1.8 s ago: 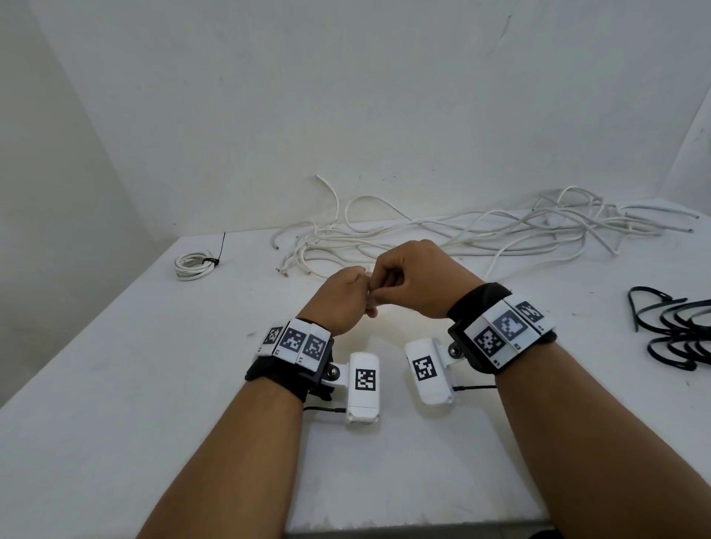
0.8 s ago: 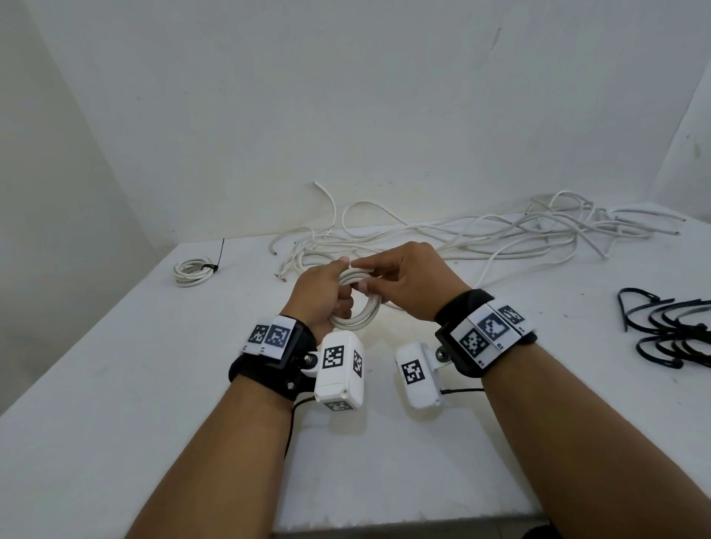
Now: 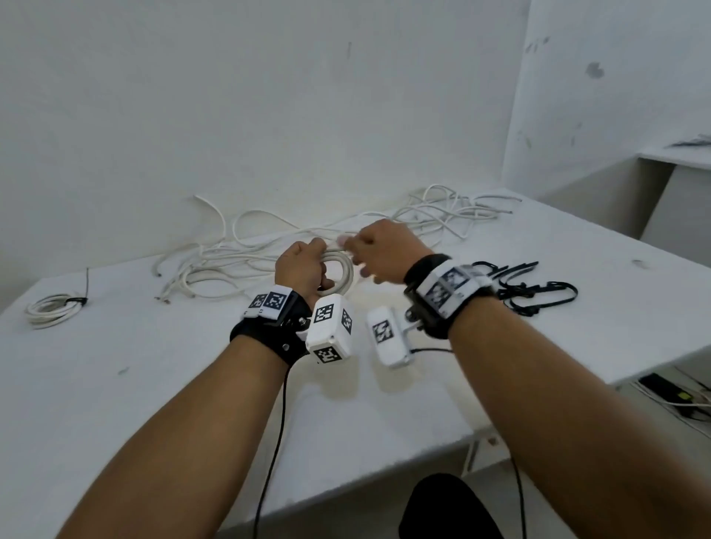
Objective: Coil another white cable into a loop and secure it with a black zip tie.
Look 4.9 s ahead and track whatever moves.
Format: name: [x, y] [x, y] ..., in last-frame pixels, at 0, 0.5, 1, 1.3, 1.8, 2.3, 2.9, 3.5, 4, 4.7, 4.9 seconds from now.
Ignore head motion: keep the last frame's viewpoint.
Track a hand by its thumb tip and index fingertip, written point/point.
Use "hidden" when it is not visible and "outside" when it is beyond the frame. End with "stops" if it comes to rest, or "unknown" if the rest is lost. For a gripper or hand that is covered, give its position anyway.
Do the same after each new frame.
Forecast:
white cable: [337, 272] [346, 295] [338, 295] [333, 283] [257, 308] [258, 328] [269, 335] [268, 343] [266, 335] [258, 313] [256, 317]
black zip tie: hidden hidden hidden [407, 237] [293, 269] [278, 290] [264, 329] [262, 342] [268, 332] [233, 279] [237, 282]
left hand: [323, 247]/[321, 256] [336, 268]/[325, 277] [328, 267]/[316, 277] [321, 256]/[309, 267] [247, 276]/[229, 291] [262, 290]/[245, 302] [273, 297]/[262, 309] [263, 301]/[258, 327] [273, 300]/[252, 318] [236, 290]/[245, 304] [242, 294]/[246, 304]
right hand: [342, 240]/[356, 261] [459, 276]/[455, 269] [463, 257]/[470, 252] [411, 218]/[413, 209] [301, 271]/[281, 262] [283, 289]/[276, 291] [293, 309]/[274, 314] [273, 308]/[276, 294] [280, 297]/[280, 296] [254, 346]/[241, 322] [239, 321]/[239, 317]

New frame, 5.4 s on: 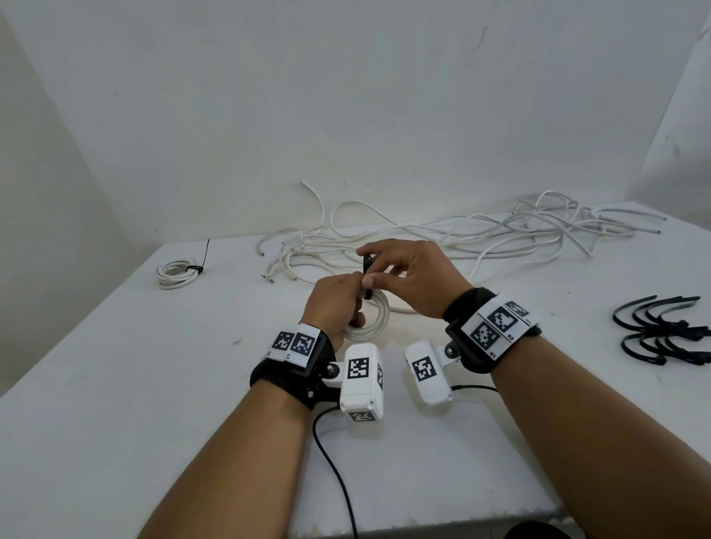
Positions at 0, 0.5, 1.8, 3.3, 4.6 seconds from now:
white cable: [371, 315] [377, 319] [370, 323] [378, 318] [391, 316]
black zip tie: [368, 276] [379, 280] [373, 294] [387, 297] [395, 280]
left hand: [362, 281]/[365, 294] [374, 281]/[382, 292] [363, 283]/[366, 302] [386, 279]/[390, 300] [384, 262]/[397, 285]
right hand: [364, 279]/[366, 281] [383, 255]/[386, 263] [370, 274]/[377, 271] [379, 276]/[395, 278] [399, 242]/[409, 265]

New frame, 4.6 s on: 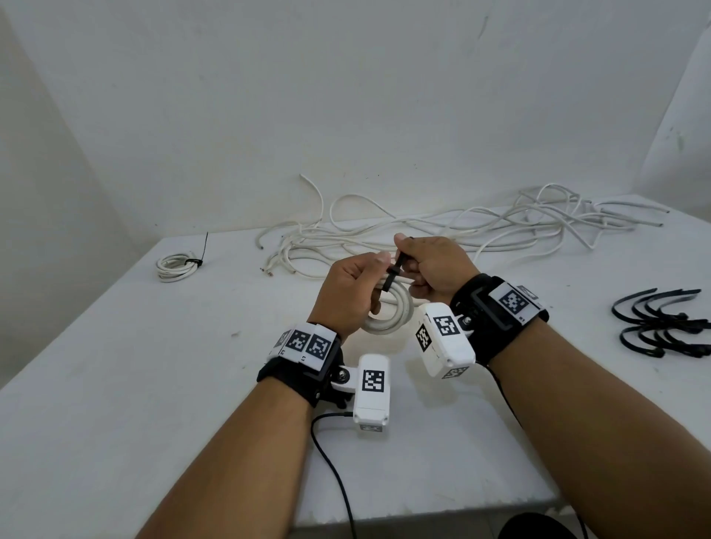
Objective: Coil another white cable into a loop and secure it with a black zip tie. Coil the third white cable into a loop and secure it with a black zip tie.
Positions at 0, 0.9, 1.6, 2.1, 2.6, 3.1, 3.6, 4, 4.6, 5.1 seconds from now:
white cable: [389, 308] [261, 254] [170, 252] [185, 264] [174, 248] stops
black zip tie: [393, 272] [244, 220] [175, 228] [205, 249] [204, 246] stops
white cable: hidden hidden hidden hidden hidden hidden [292, 202] [307, 202] [357, 229] [322, 265]
left hand: [382, 254]/[395, 277] [238, 239]/[258, 226] [171, 251]/[164, 241] [193, 254]/[193, 253] [249, 230]/[255, 235] [260, 239]/[256, 242] [257, 191]/[263, 202] [276, 205]/[280, 224] [349, 211]/[371, 198] [308, 252]/[318, 245]
right hand: [397, 234]/[407, 257] [292, 288]/[305, 308] [248, 338]/[297, 285] [250, 340]/[294, 284] [275, 347]/[294, 285] [277, 348]/[294, 285] [276, 342]/[294, 284] [323, 244]/[329, 240] [355, 195]/[358, 236] [344, 281]/[348, 289]

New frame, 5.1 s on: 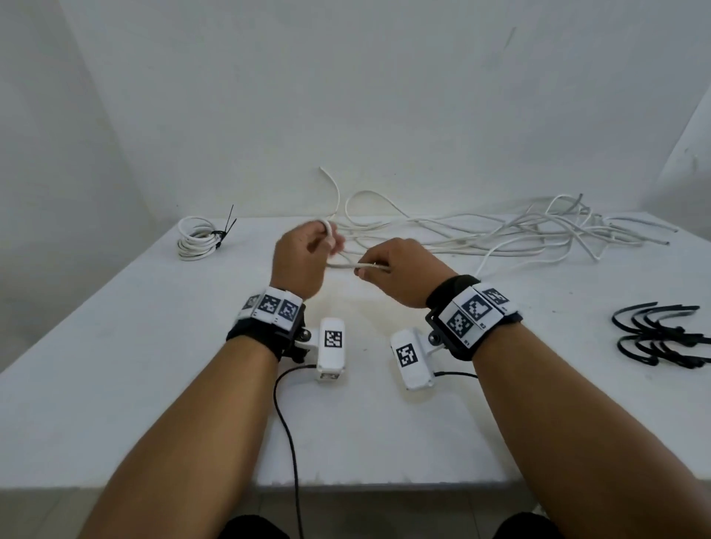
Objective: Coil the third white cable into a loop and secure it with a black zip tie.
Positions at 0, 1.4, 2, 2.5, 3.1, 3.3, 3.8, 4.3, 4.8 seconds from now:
white cable: [339, 253] [346, 245] [364, 278] [373, 276] [350, 261] [347, 266] [366, 283] [371, 271] [349, 255]
left hand: [326, 240]/[336, 234] [346, 229]/[357, 226] [361, 267]/[366, 289] [365, 256]/[391, 271] [342, 233]/[359, 232] [338, 243]/[356, 242] [364, 265]/[380, 291] [363, 243]/[387, 257] [343, 227]/[354, 225]
right hand: [359, 270]/[362, 278] [357, 254]/[372, 285] [371, 272]/[378, 270] [387, 240]/[381, 244] [364, 294]/[362, 302] [361, 306]/[356, 305] [375, 272]/[387, 268] [385, 238]/[392, 272] [363, 278]/[373, 298]

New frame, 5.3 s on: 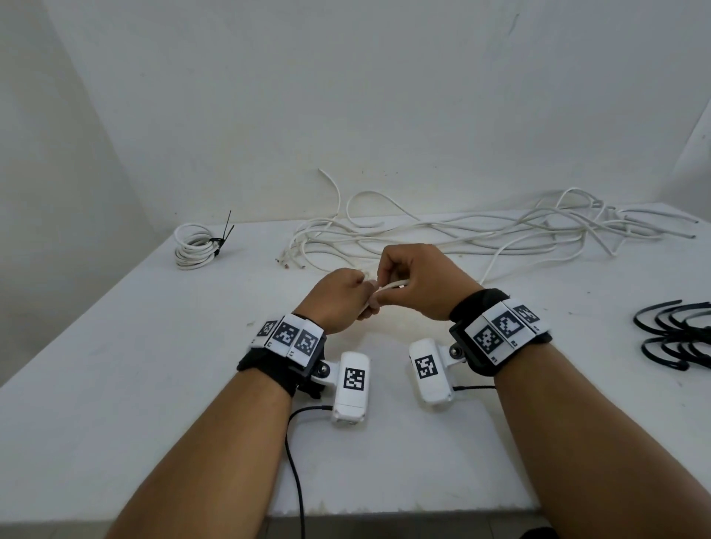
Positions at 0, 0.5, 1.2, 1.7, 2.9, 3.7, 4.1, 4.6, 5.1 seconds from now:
white cable: [374, 293] [377, 282] [379, 266] [362, 273] [371, 285] [474, 291] [487, 296] [476, 294] [478, 293]
left hand: [371, 284]/[368, 311] [371, 249]/[382, 279] [358, 246]/[381, 259] [341, 242]/[354, 244] [362, 246]/[369, 261] [467, 256]/[485, 266] [488, 258]/[475, 270] [475, 256]/[459, 270] [474, 255]/[460, 270]
right hand: [373, 303]/[386, 290] [395, 250]/[395, 252] [385, 255]/[382, 237] [364, 259]/[352, 235] [383, 268]/[394, 272] [490, 276]/[492, 277] [566, 279]/[599, 306] [622, 323]/[639, 314] [646, 305]/[660, 308]

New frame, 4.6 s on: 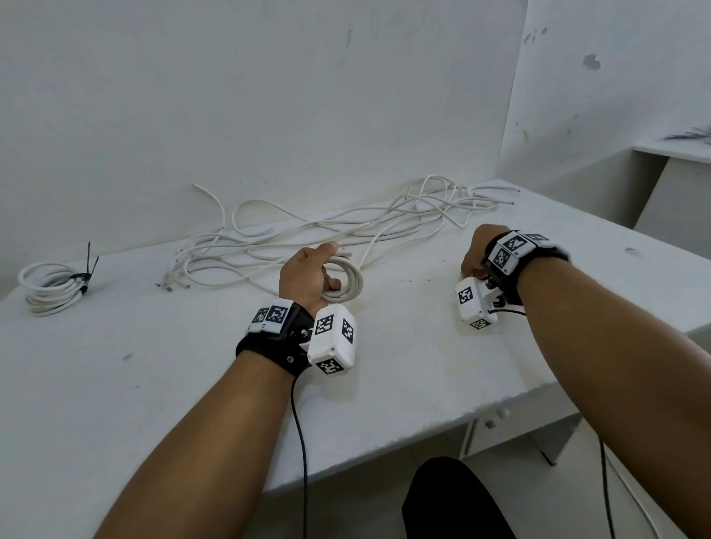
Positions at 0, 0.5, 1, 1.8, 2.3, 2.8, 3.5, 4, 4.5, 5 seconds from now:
white cable: [342, 279] [342, 278] [298, 263] [266, 296] [250, 291] [256, 300] [250, 295] [252, 299] [253, 296] [265, 301]
black zip tie: hidden [464, 250] [368, 242] [268, 267] [236, 264] [259, 256] [253, 271] [258, 274] [260, 273] [274, 267]
left hand: [336, 246]/[323, 261] [333, 246]/[322, 260] [288, 231]/[274, 246] [260, 267]/[261, 262] [241, 261]/[243, 263] [249, 269]/[250, 274] [240, 265]/[237, 272] [247, 269]/[246, 271] [250, 258]/[254, 261] [263, 264]/[271, 273]
right hand: [465, 280]/[473, 270] [475, 262]/[482, 263] [374, 248]/[376, 250] [272, 274]/[264, 272] [249, 304]/[240, 279] [254, 260]/[259, 257] [254, 255]/[258, 257] [260, 256]/[262, 265] [255, 259]/[264, 257] [282, 236]/[290, 246]

